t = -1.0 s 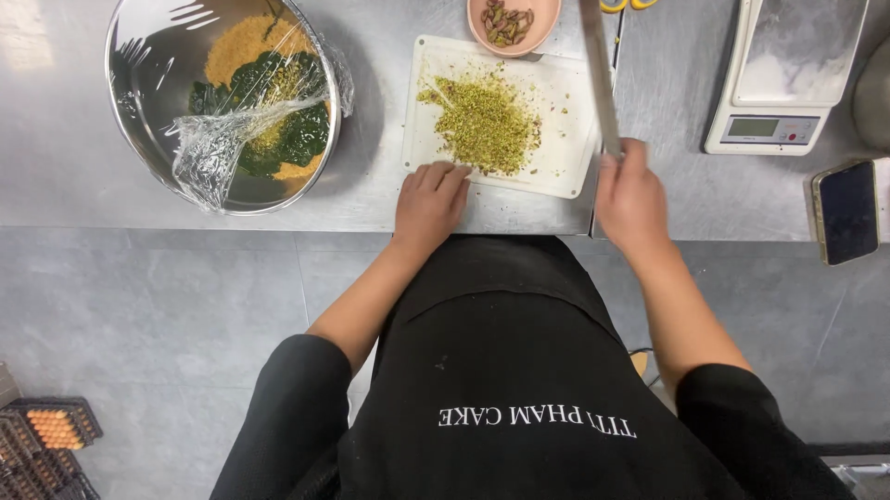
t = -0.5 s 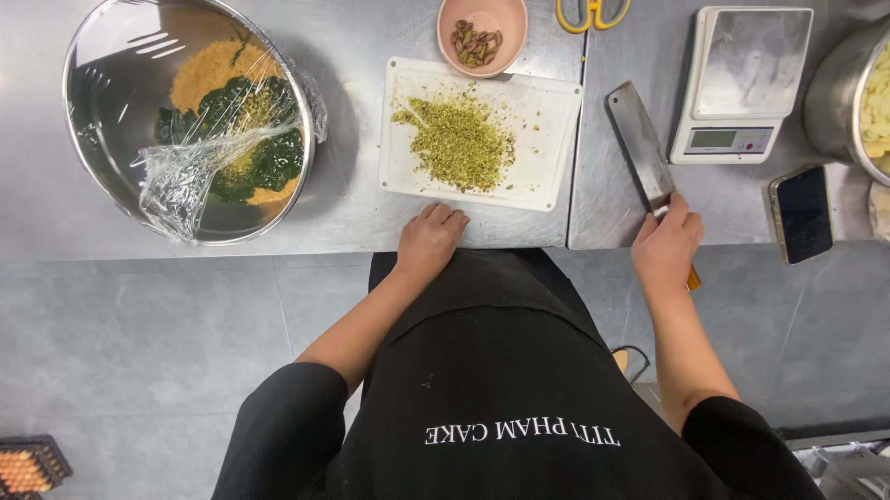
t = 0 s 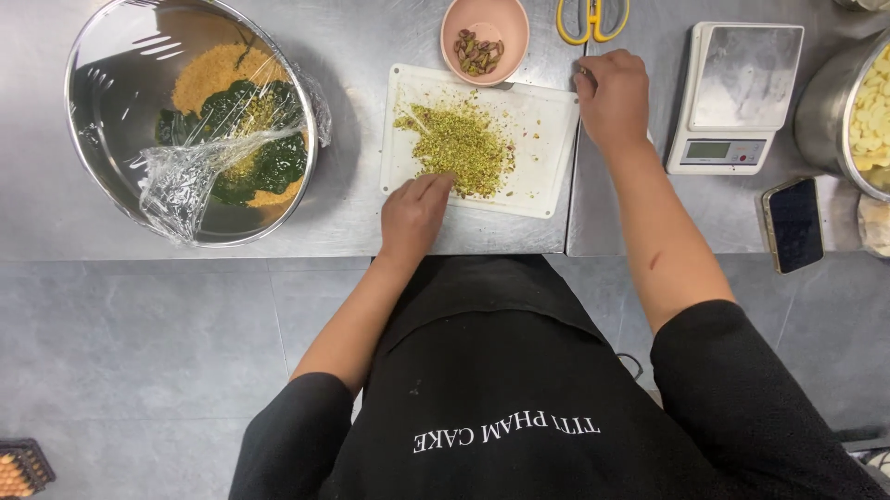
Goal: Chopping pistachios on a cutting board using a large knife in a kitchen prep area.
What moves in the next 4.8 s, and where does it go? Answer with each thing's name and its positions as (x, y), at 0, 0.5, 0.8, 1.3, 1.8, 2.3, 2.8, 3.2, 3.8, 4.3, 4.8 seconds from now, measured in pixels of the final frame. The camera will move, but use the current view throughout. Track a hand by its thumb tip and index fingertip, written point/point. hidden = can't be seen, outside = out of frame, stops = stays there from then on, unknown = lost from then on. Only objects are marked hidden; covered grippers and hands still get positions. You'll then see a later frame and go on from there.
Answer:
white cutting board: (480, 142) (480, 142) (480, 142) (480, 142) (458, 142) (468, 171) (473, 196) (468, 211) (479, 186) (458, 186) (455, 189)
clear plastic wrap: (202, 160) (202, 160) (202, 160) (202, 160) (202, 160) (202, 160) (248, 129) (317, 101) (341, 105) (346, 112) (318, 114)
pile of chopped pistachios: (460, 147) (460, 147) (460, 147) (460, 147) (439, 152) (445, 181) (450, 208) (437, 216) (436, 183) (410, 182) (382, 168)
left hand: (444, 187)/(449, 174) (383, 178)/(377, 161) (396, 195)/(392, 185) (428, 220)/(417, 210) (379, 183)/(353, 162) (369, 209)/(370, 192) (272, 188)/(246, 162) (321, 144)/(306, 121) (338, 161)/(325, 145) (338, 168)/(327, 168) (320, 169)/(313, 160)
right hand: (584, 80)/(582, 64) (577, 71)/(578, 69) (571, 76)/(577, 74) (476, 231)/(472, 222) (531, 165)/(561, 141) (538, 162)/(538, 155) (557, 196)/(546, 174) (542, 216)/(534, 198) (545, 204)/(544, 185) (521, 200)/(524, 181) (516, 197)/(519, 176)

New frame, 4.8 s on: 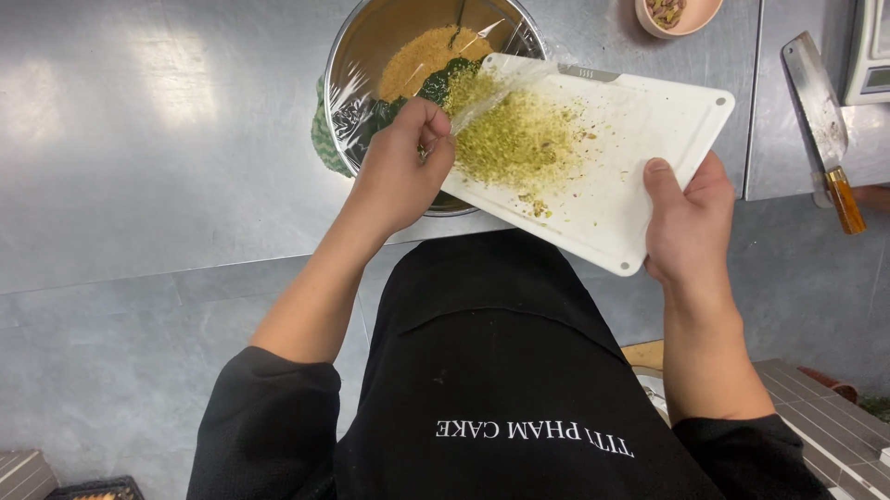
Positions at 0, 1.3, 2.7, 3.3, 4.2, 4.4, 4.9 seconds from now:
large knife with wooden handle: (823, 131) (823, 131) (823, 131) (823, 131) (823, 131) (823, 131) (766, 151)
white cutting board: (581, 160) (669, 198) (589, 134) (573, 144) stops
small pink bowl: (679, 8) (679, 8) (679, 8) (633, 63) (612, 17) (600, 2) (583, 6)
clear plastic wrap: (434, 94) (439, 105) (313, 136) stops
pile of chopped pistachios: (512, 139) (336, 133) stops
bunch of whole pistachios: (665, 11) (665, 11) (665, 11) (615, 70) (574, 125) (594, 129) (562, 152)
left hand: (450, 144)/(442, 136) (454, 176)/(452, 138) (526, 155)/(515, 132) (564, 72)/(564, 45) (567, 158)/(543, 114) (607, 156)/(583, 104) (576, 145)/(571, 124)
right hand: (655, 163)/(656, 142) (770, 227)/(760, 207) (679, 137)/(704, 147) (649, 94)/(669, 55) (655, 23)/outside (624, 7)/(623, 16) (743, 211)/(769, 186)

